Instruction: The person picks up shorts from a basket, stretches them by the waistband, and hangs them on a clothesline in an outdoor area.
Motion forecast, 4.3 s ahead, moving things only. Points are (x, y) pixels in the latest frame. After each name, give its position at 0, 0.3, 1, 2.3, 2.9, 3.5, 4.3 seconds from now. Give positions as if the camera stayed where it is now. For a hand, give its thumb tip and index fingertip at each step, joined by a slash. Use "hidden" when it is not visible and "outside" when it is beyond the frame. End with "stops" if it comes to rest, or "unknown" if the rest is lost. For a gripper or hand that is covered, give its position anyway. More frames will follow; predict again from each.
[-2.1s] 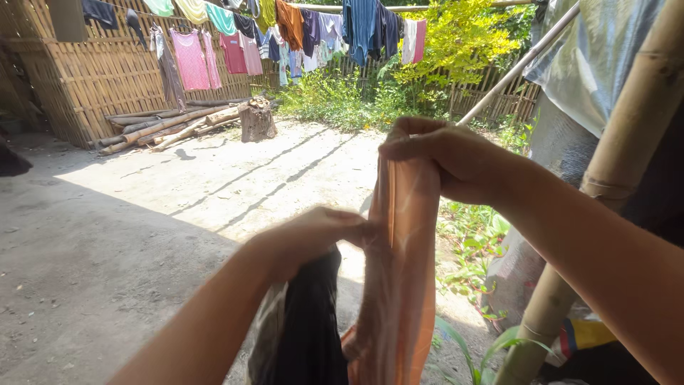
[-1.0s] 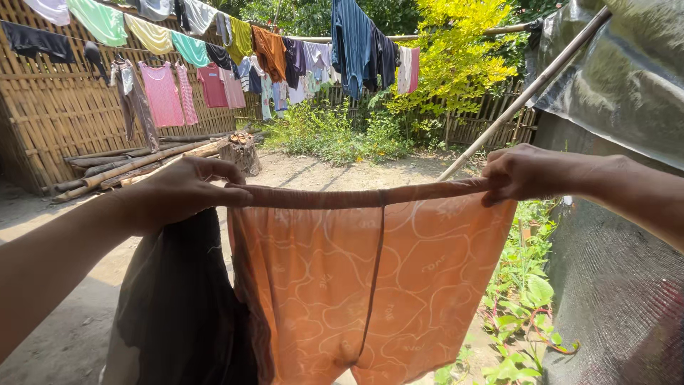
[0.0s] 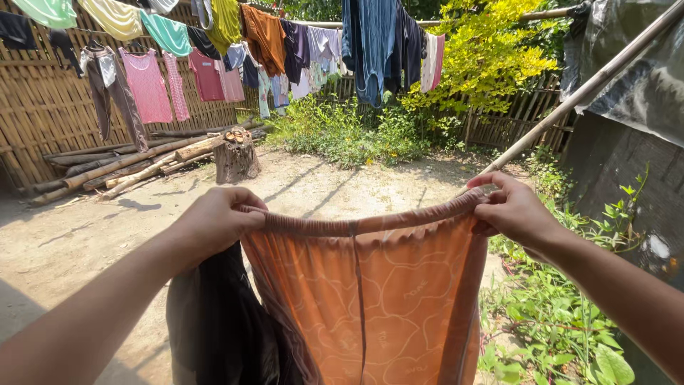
peach heart-patterned shorts: (369, 299) (362, 253) (315, 199) (331, 163) (345, 144) (366, 123) (398, 102)
dark navy shorts with white pockets: (224, 326) (239, 311) (282, 252) (296, 161) (315, 143) (345, 121) (387, 105)
left hand: (263, 217)/(264, 215) (264, 217)/(263, 220) (315, 206)/(323, 211) (324, 131)/(328, 136) (343, 123)/(339, 131) (365, 99)/(367, 106) (404, 88)/(404, 94)
right hand: (476, 208)/(470, 190) (434, 164)/(434, 152) (305, 112)/(300, 105) (353, 143)/(355, 143) (371, 122)/(374, 123) (387, 103)/(392, 101) (420, 85)/(422, 79)

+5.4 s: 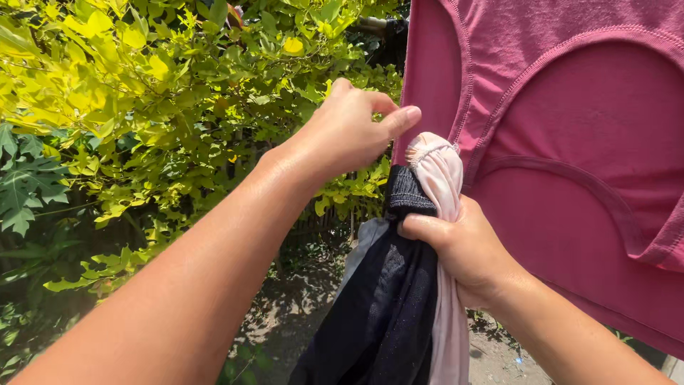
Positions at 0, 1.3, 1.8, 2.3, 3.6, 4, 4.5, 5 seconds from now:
peach heart-patterned shorts: (447, 273) outside outside outside hidden hidden outside outside
dark navy shorts with white pockets: (374, 305) (621, 230) outside outside hidden outside outside outside
magenta tank top: (556, 139) (566, 75) (458, 86) (541, 66) hidden (475, 97) stops
left hand: (412, 110)/(393, 125) (416, 13)/outside (362, 2)/outside outside outside (591, 110)/(604, 96) (556, 99)/(545, 90) outside
right hand: (405, 227)/(396, 207) outside outside outside unknown

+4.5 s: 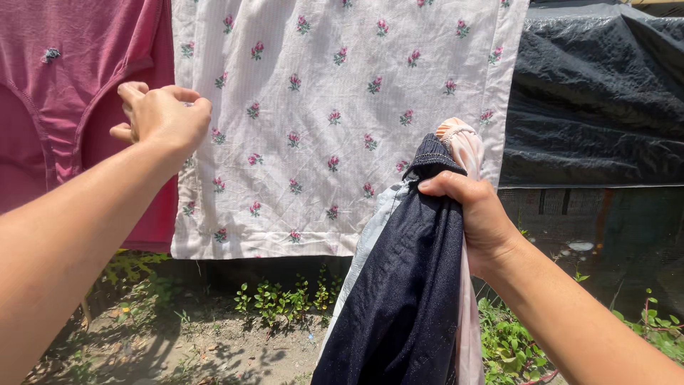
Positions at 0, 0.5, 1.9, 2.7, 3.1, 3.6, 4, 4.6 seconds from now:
peach heart-patterned shorts: (469, 289) (464, 311) outside (646, 346) (623, 299) (591, 367) outside outside
dark navy shorts with white pockets: (398, 278) (387, 327) outside outside outside (470, 367) (502, 260) (519, 228)
left hand: (205, 101)/(201, 95) (439, 236)/(400, 199) (592, 272)/(566, 261) (612, 309)/(580, 277) (577, 357)/(558, 334) (550, 266)/(519, 248) (615, 95)/(591, 76) outside
right hand: (427, 186)/(420, 193) (421, 180)/(411, 191) (549, 306)/(577, 285) (683, 203)/(657, 188) (683, 141)/(662, 134) outside outside (657, 37)/(654, 8)

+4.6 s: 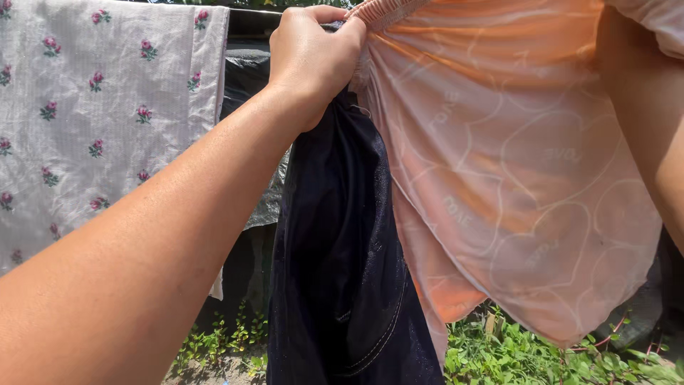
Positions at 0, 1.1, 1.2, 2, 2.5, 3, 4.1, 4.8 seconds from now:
peach heart-patterned shorts: (508, 166) (407, 150) (410, 141) (367, 166) stops
dark navy shorts with white pockets: (342, 257) (278, 224) (270, 210) (234, 279) (453, 380) (612, 352) outside outside
left hand: (358, 25)/(347, 20) (237, 28)/(227, 41) (209, 12)/(200, 25) (270, 107)/(249, 92) (517, 256)/(513, 238) outside outside outside
right hand: (432, 63)/(432, 37) (422, 22)/(412, 32) (437, 17)/(426, 26) (525, 34)/(522, 16) outside outside outside outside

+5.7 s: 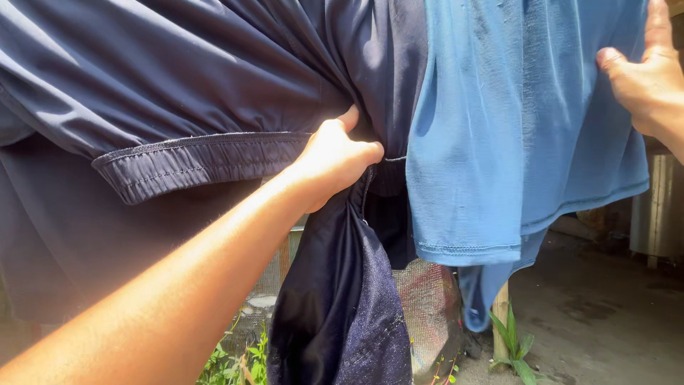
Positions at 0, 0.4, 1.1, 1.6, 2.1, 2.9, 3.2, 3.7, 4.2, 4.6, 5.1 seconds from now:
dark navy shorts with white pockets: (337, 299) (342, 293) (376, 268) (308, 288) (177, 354) outside hidden hidden hidden hidden outside
blue tank top: (524, 139) (514, 162) (502, 137) (485, 127) (435, 98) hidden hidden hidden hidden hidden hidden
plain navy athletic shorts: (235, 128) (254, 143) (272, 119) (212, 119) outside (197, 88) (9, 68) stops
left hand: (373, 157)/(348, 112) (387, 166)/(366, 128) (392, 146)/(366, 110) (363, 153)/(322, 112) (173, 133)/(47, 63) outside unknown
right hand: (601, 59)/(650, 3) (598, 84)/(610, 43) (592, 76)/(609, 34) unknown

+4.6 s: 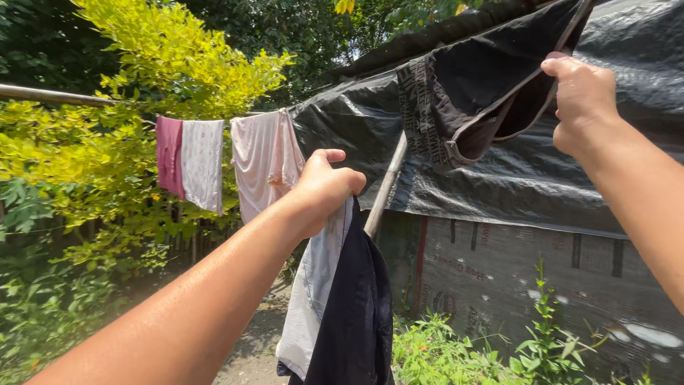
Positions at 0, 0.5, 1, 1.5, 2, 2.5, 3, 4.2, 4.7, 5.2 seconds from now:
dark navy shorts with white pockets: (337, 294) (492, 279) (580, 284) (505, 318) (412, 313) (281, 335) (281, 330) (368, 245) (451, 253) (448, 201)
black briefs with gray waistband: (486, 91) outside outside outside hidden hidden hidden hidden hidden hidden
left hand: (362, 186)/(342, 156) (527, 166)/(508, 135) (598, 160)/(590, 132) (509, 248)/(508, 211) (347, 283)/(368, 307) (310, 258)/(308, 272) (217, 291)/(205, 282) (310, 179)/(312, 159) (404, 183)/(419, 173) (412, 155)/(417, 127)
right hand: (548, 66)/(544, 61) outside outside (521, 254)/(521, 239) (447, 206)/(433, 186) (328, 283)/(327, 282) (356, 293)/(366, 279) (466, 163)/(465, 148) (494, 259)/(502, 245) (532, 160)/(555, 143)

